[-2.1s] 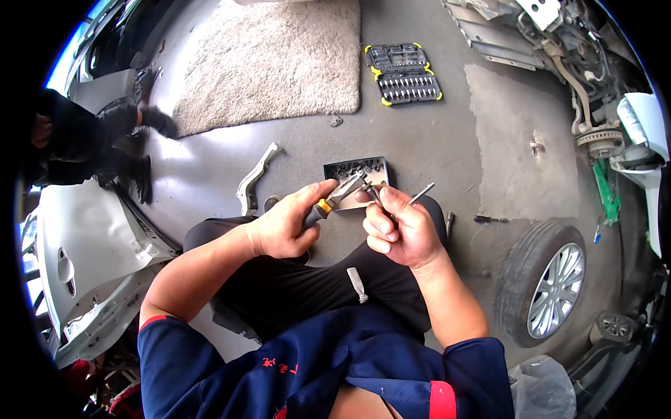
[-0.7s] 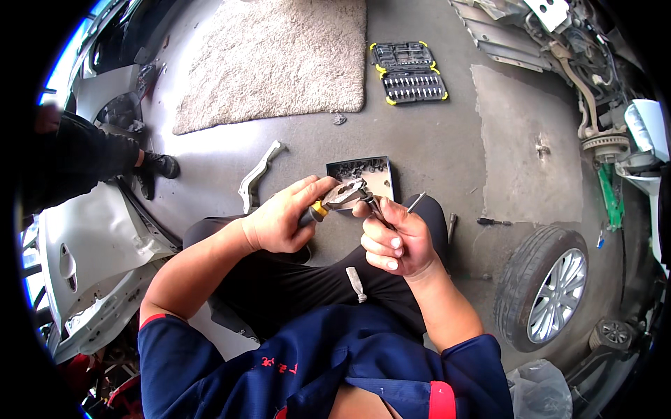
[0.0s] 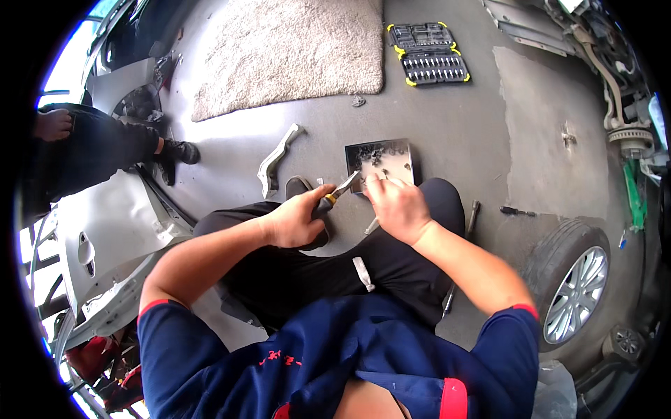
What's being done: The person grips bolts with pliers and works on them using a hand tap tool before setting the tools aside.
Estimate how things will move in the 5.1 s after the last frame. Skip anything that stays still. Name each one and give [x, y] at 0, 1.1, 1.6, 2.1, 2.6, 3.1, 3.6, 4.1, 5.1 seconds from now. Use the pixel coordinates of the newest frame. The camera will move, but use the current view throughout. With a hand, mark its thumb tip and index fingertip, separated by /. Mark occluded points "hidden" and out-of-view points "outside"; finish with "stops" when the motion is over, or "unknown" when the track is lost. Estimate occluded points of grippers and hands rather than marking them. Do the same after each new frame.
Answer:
yellow and grey handled pliers: [331, 197] [321, 197] [317, 200] [333, 203] [335, 202] [339, 199] [334, 195] [337, 184] [346, 184]
metal T-handle tap wrench: [373, 224] [387, 198] [390, 209] [374, 225] [374, 219] [374, 214] hidden hidden [421, 165]
small bolt with washer: hidden [357, 174] [355, 184] [365, 191] [366, 192] [371, 192] [373, 182] [383, 189] hidden
left hand: [316, 222]/[334, 188] [308, 219]/[327, 173] [304, 220]/[324, 175] [314, 225]/[333, 187] [315, 227]/[334, 187] [316, 221]/[333, 185] [315, 220]/[332, 180] [321, 220]/[338, 193] [334, 199]/[344, 197]
right hand: [370, 193]/[372, 178] [378, 172]/[348, 185] [361, 191]/[354, 188] [374, 207]/[364, 201] [366, 205]/[370, 200] [373, 207]/[372, 201] [365, 196]/[373, 187] [380, 198]/[392, 199] [390, 173]/[389, 167]

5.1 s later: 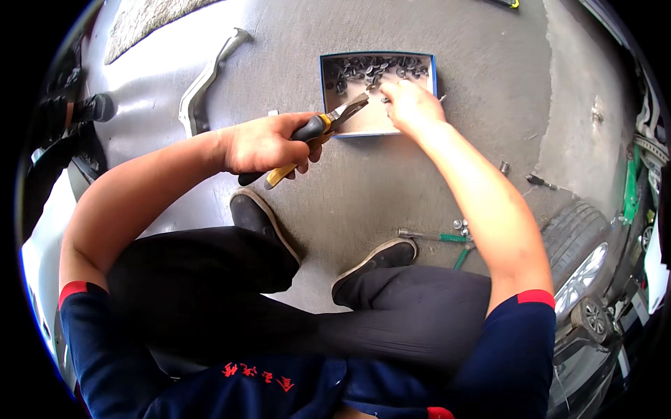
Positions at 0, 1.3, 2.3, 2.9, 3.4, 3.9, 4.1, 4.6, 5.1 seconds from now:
yellow and grey handled pliers: [323, 125] [312, 122] [331, 127] [332, 135] [342, 138] [351, 117] [350, 117] [355, 120] [364, 116]
metal T-handle tap wrench: [442, 98] hidden hidden hidden hidden [455, 194] [461, 188] [467, 190] [476, 196]
small bolt with washer: hidden hidden [392, 118] [401, 121] [406, 126] [421, 113] [427, 118] [442, 119] [451, 123]
left hand: [300, 160]/[319, 150] [292, 152]/[314, 144] [297, 164]/[356, 141] [286, 176]/[359, 152] [292, 176]/[360, 153] [308, 141]/[368, 89] [308, 134]/[369, 81] [315, 133]/[375, 79] [328, 124]/[391, 75]
right hand: [390, 103]/[388, 93] [402, 70]/[410, 68] [405, 128]/[403, 119] [415, 131]/[412, 122] [418, 130]/[417, 124] [432, 122]/[415, 123] [441, 122]/[420, 125] [454, 121]/[429, 132] [464, 129]/[442, 121]

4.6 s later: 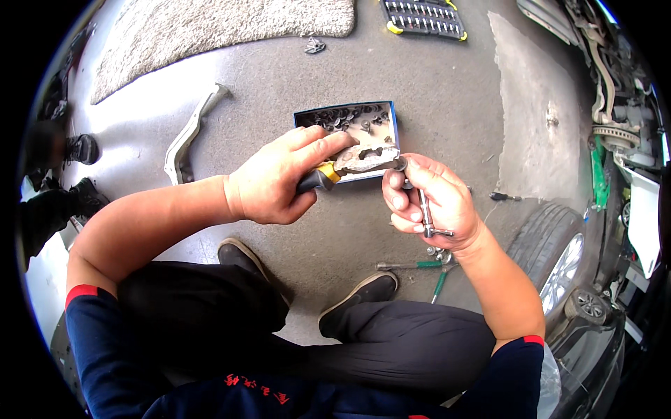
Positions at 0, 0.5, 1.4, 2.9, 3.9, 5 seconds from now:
yellow and grey handled pliers: [331, 172] [339, 168] [339, 170] [335, 167] [337, 162] [335, 191]
metal T-handle tap wrench: [427, 216] [434, 219] [427, 219] [432, 240] [436, 175] [472, 229]
small bolt with washer: [401, 163] [408, 165] [408, 164] [408, 162] [402, 154] [456, 183]
left hand: [299, 185]/[345, 137] [309, 177]/[357, 133] [309, 179]/[358, 133] [314, 185]/[362, 127] [310, 185]/[350, 129] [276, 229]/[369, 212]
right hand: [410, 163]/[391, 175] [418, 168]/[400, 165] [424, 159]/[403, 170] [420, 164]/[403, 175] [394, 166]/[414, 169] [478, 167]/[449, 171]

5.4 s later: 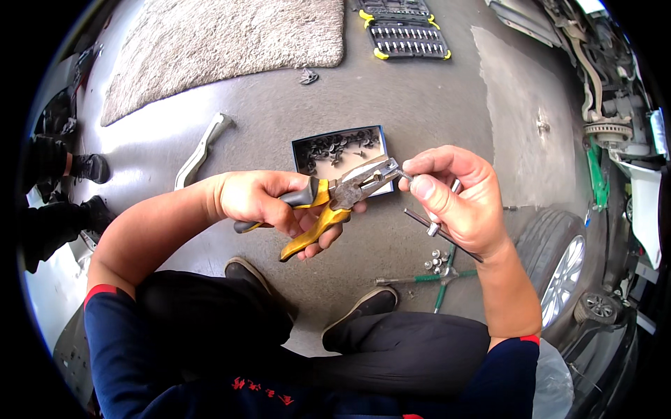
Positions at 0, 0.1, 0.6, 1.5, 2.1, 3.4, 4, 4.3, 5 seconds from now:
yellow and grey handled pliers: [329, 200] [327, 199] [325, 198] [365, 153] [352, 200] [337, 133] [354, 157] [370, 168] [362, 178]
metal T-handle tap wrench: [436, 224] [429, 223] [444, 197] [466, 225] [470, 266] [445, 190] [496, 172] [509, 181] [487, 181]
small bolt with washer: [406, 176] [403, 174] [396, 179] [477, 135] [489, 183] [405, 88] [419, 115] [429, 129] [446, 137]
left hand: [291, 239]/[360, 213] [291, 237]/[360, 210] [294, 237]/[354, 211] [330, 193]/[403, 109] [304, 223]/[385, 121] [309, 179]/[346, 84] [336, 214]/[382, 135] [352, 236]/[391, 161] [335, 222]/[375, 137]
right hand: [416, 181]/[405, 170] [407, 184]/[404, 170] [393, 194]/[414, 185] [494, 145]/[470, 137] [519, 166]/[467, 170] [447, 184]/[427, 151] [511, 183]/[496, 122] [496, 187]/[503, 166] [499, 193]/[479, 148]

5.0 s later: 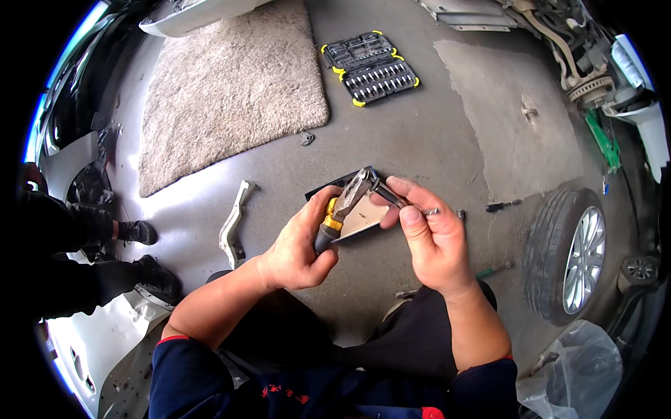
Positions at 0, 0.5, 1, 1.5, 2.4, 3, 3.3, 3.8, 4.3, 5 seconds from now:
yellow and grey handled pliers: [335, 218] [333, 225] [344, 226] [349, 237] [339, 232] [331, 253] [328, 236] [336, 237] [335, 247] [323, 241]
metal T-handle tap wrench: [398, 203] [403, 219] [411, 224] [423, 238] [407, 234] [407, 260] [415, 238] [402, 238] [383, 233] [390, 241]
small bolt with washer: [374, 181] [377, 197] [388, 197] [398, 214] [378, 200] [384, 247] [372, 204] [373, 204] [375, 221] [359, 208]
left hand: [325, 248]/[338, 191] [320, 251]/[338, 195] [330, 261]/[348, 205] [332, 265]/[349, 210] [327, 269]/[347, 214] [317, 269]/[344, 220] [315, 267]/[339, 211] [326, 271]/[344, 219] [323, 274]/[337, 226] [312, 274]/[338, 227]
right hand: [407, 209]/[390, 184] [423, 202]/[400, 167] [390, 226]/[398, 205] [414, 217]/[407, 249] [387, 223]/[385, 203] [396, 235]/[405, 283] [409, 218]/[377, 229] [376, 222]/[383, 209] [391, 221]/[379, 247] [368, 224]/[365, 222]

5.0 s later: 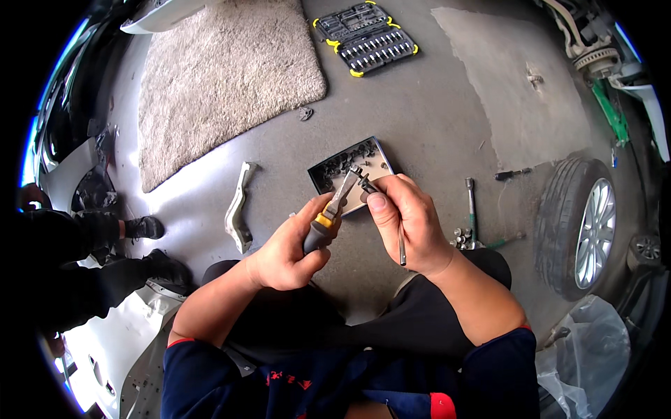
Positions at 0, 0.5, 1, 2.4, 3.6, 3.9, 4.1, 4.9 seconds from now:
yellow and grey handled pliers: [327, 217] [313, 312] hidden hidden hidden hidden hidden hidden
metal T-handle tap wrench: [397, 214] [364, 276] hidden hidden hidden hidden hidden hidden
small bolt with washer: [363, 180] [353, 259] hidden hidden hidden hidden hidden hidden
left hand: [318, 253]/[342, 201] [307, 357]/[314, 285] unknown
right hand: [372, 196]/[370, 194] [350, 285]/[366, 266] unknown

